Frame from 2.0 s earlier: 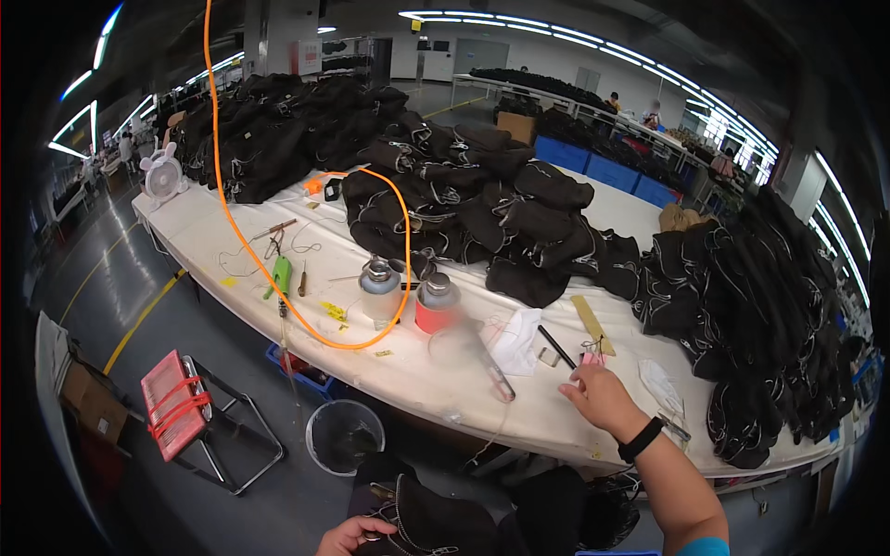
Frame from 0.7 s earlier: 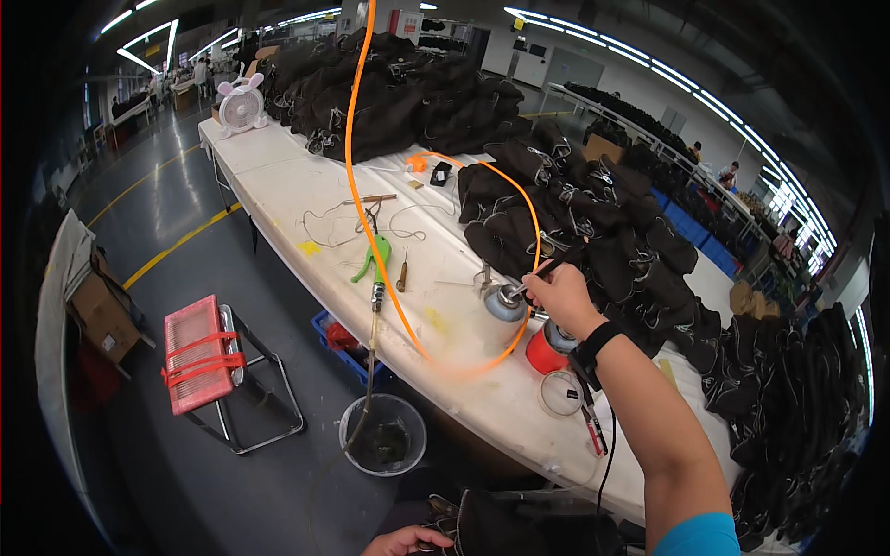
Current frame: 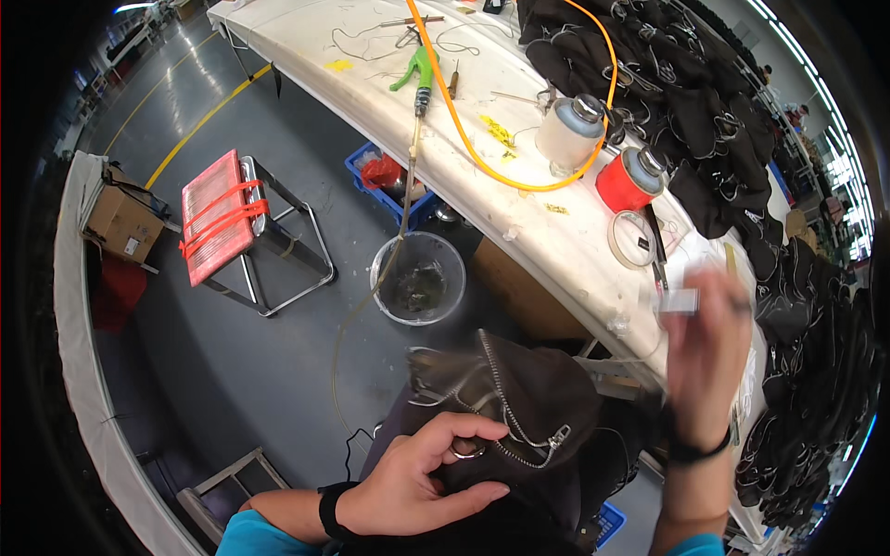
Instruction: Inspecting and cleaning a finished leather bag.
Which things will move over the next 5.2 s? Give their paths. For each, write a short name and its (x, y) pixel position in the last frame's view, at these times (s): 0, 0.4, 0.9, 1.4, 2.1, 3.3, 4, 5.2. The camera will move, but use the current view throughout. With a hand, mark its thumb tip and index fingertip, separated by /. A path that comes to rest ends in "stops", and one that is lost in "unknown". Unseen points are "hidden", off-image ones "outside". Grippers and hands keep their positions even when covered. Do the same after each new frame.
dark brown zippered bag: (508, 406) (516, 416) (512, 418) (514, 423) (508, 427) (511, 431) (501, 441) (506, 445)
black-handled brush: (712, 302) (626, 546) (589, 529) (568, 539) (609, 541) (604, 506) outside (607, 523)
left hand: (498, 490)/(497, 431) (510, 497)/(508, 441) (519, 508)/(507, 447) (509, 508)/(503, 452) (500, 508)/(494, 450) (473, 488)/(485, 431) (493, 521)/(484, 468) (488, 497)/(505, 459)
right hand: (715, 285)/(699, 280) (574, 535)/(596, 513) (528, 501)/(543, 495) (515, 500)/(536, 498) (569, 512)/(581, 512) (545, 476)/(561, 478) (525, 543)/(545, 537) (568, 510)/(578, 496)

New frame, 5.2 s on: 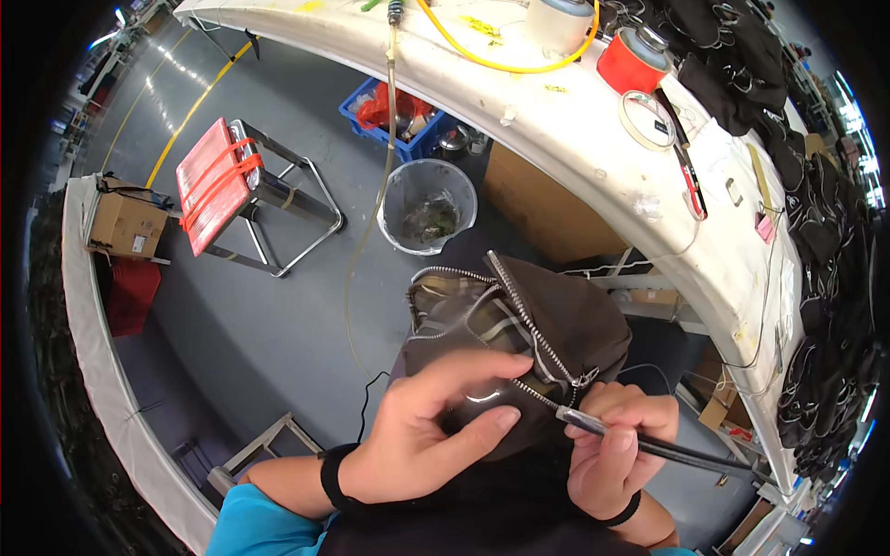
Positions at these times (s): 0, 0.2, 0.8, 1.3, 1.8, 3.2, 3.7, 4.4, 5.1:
dark brown zippered bag: (521, 347) (517, 344) (520, 338) (517, 339) (503, 345) (506, 321) (494, 319) (481, 318) (498, 304)
black-handled brush: (659, 448) (648, 444) (610, 477) (604, 483) (621, 432) (634, 393) (618, 346) (588, 371) (590, 372)
green air blow gun: (389, 3) hidden hidden hidden hidden outside (274, 451) (295, 458) outside
left hand: (505, 419)/(521, 365) (500, 409)/(496, 380) (495, 418)/(479, 400) (494, 411)/(483, 391) (482, 411)/(475, 387) (377, 4)/(363, 4) (299, 476)/(292, 432) (326, 489)/(316, 438) (386, 8)/(374, 6)
right hand: (609, 431)/(619, 412) (598, 430)/(612, 411) (535, 433)/(561, 427) (532, 441)/(561, 428) (557, 415)/(559, 402) (563, 382)/(585, 356) (557, 321)/(576, 296) (546, 346)/(569, 318) (555, 357)/(588, 333)

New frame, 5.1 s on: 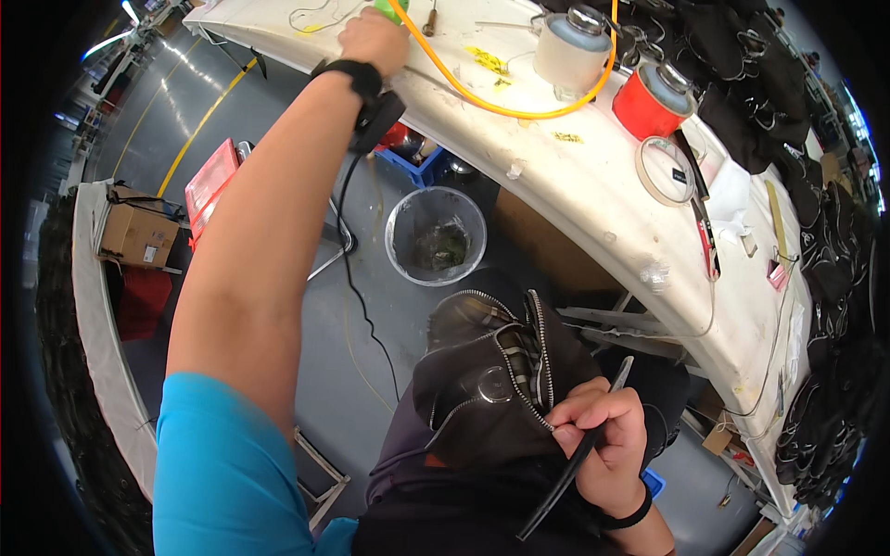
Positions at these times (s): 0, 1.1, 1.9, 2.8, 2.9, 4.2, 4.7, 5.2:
dark brown zippered bag: (498, 382) (502, 368) (499, 366) (492, 382) (494, 383) (481, 401) (482, 387) (483, 384)
black-handled brush: (580, 452) (589, 439) (581, 436) (564, 489) (564, 490) (567, 487) (564, 490) (558, 490)
green air blow gun: (391, 10) hidden (414, 0) stops
left hand: (392, 37)/(379, 33) (401, 18)/outside (353, 89)/(344, 89) (484, 465)/(491, 456) (487, 460)/(487, 455) (428, 400)/(412, 412) (480, 470)/(484, 455) (470, 462)/(476, 457)
right hand: (550, 433)/(582, 418) (546, 421)/(585, 403) (548, 412)/(585, 397) (515, 458)/(554, 450) (516, 459)/(555, 450) (513, 460)/(558, 450) (513, 459)/(557, 449) (504, 460)/(547, 455)

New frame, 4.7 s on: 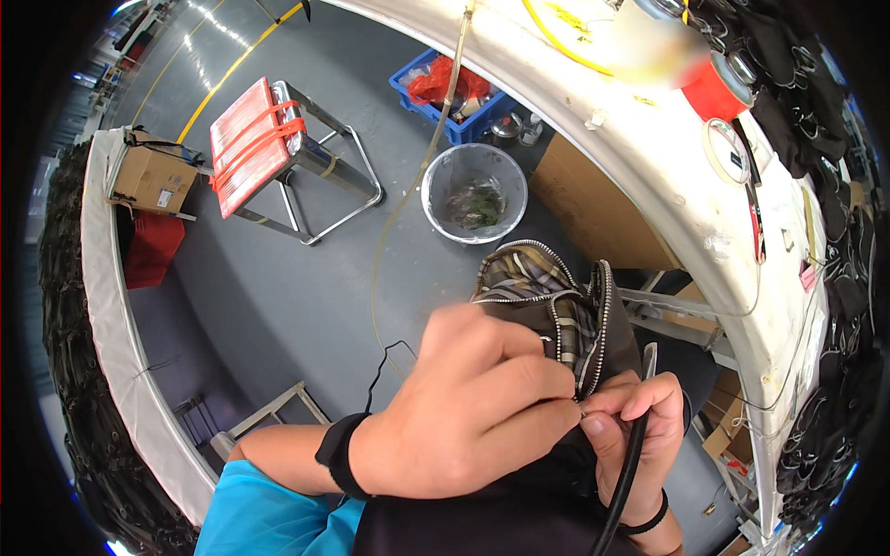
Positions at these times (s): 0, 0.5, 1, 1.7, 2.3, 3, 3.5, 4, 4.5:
dark brown zippered bag: (559, 331) (559, 329) (546, 348) (547, 372) (563, 395) (584, 361) (579, 375) (579, 385) (582, 391)
black-handled brush: (633, 452) (626, 453) (640, 447) (634, 457) (780, 398) outside outside (736, 471) (716, 503)
left hand: (548, 426)/(565, 406) (535, 418)/(551, 409) (474, 361)/(473, 329) (553, 440)/(555, 437) (542, 422)/(548, 435) (550, 405)/(559, 417) (555, 412)/(567, 424) (567, 447)/(579, 443) (572, 455)/(587, 447)
right hand: (581, 417)/(628, 406) (569, 418)/(617, 413) (579, 414)/(627, 400) (578, 428)/(622, 415) (745, 380)/(709, 340) outside outside/(717, 3) (666, 489)/(671, 467) (644, 485)/(658, 475)

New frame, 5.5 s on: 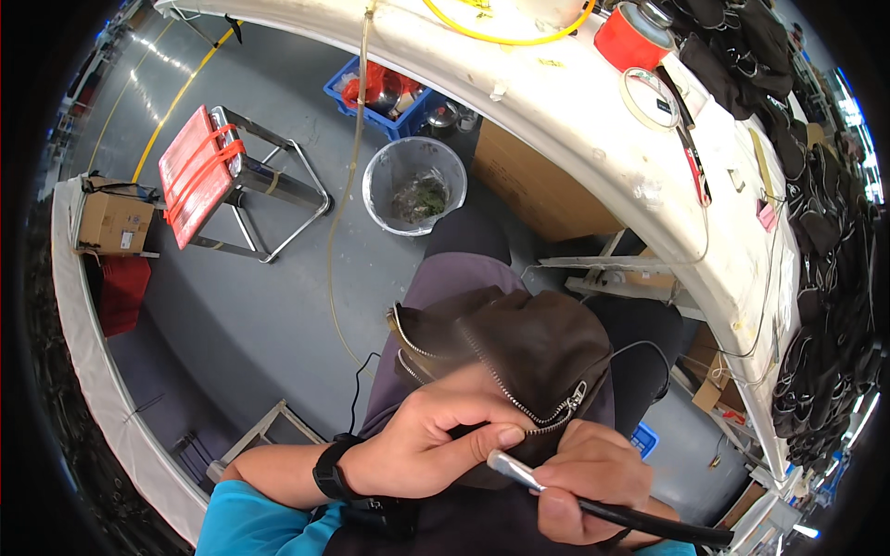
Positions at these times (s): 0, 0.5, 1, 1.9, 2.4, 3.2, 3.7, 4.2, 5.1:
dark brown zippered bag: (515, 368) (512, 369) (514, 373) (517, 368) (513, 365) (547, 411) (551, 411) (548, 424) (598, 435)
black-handled brush: (605, 512) (647, 483) (670, 434) (738, 239) (724, 185) stops
left hand: (510, 440)/(525, 432) (509, 437)/(524, 430) (510, 439)/(528, 431) (485, 439)/(513, 429) (505, 453)/(517, 436) (498, 455)/(506, 432) (513, 504)/(513, 472) (540, 489)/(556, 474) (508, 442)/(500, 381)
right hand: (549, 488)/(555, 475) (576, 469)/(587, 451) (659, 454)/(644, 413) (735, 225)/(726, 191) (593, 416)/(599, 388) (547, 502)/(536, 522) (557, 485)/(586, 487) (584, 494)/(607, 473) (653, 484)/(661, 474)

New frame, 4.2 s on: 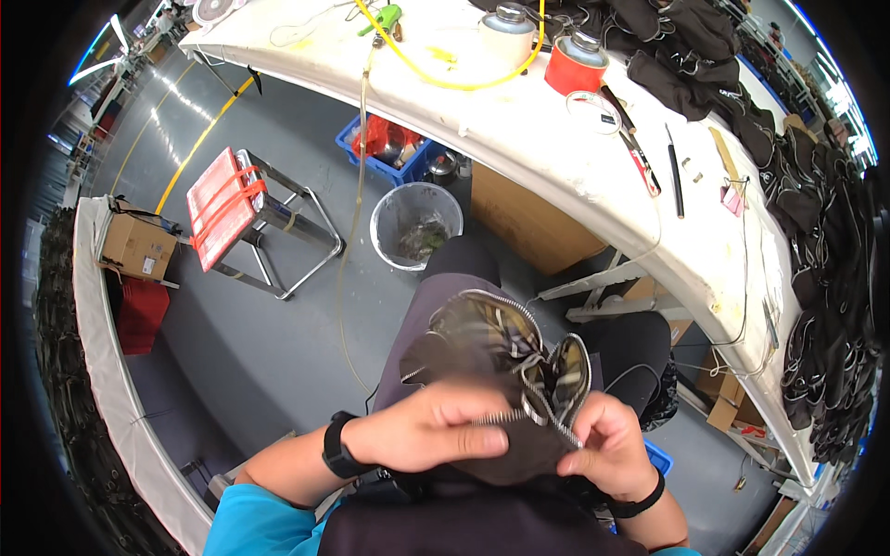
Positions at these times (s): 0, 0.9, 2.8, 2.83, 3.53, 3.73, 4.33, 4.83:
dark brown zippered bag: (508, 386) (550, 387) (518, 410) (516, 413) (491, 448) (501, 442) (515, 443) (521, 445)
left hand: (498, 443)/(520, 439) (457, 379)/(450, 327) (593, 447)/(610, 393) (590, 453)/(607, 401) (560, 489)/(587, 443) (557, 489)/(584, 443) (541, 494)/(575, 448) (530, 497)/(568, 451)
right hand: (554, 465)/(578, 444) (618, 440)/(625, 428) (605, 466)/(597, 403) (599, 441)/(582, 378) (504, 428)/(512, 440) (525, 431)/(530, 437) (596, 468)/(601, 464) (578, 528)/(579, 519)

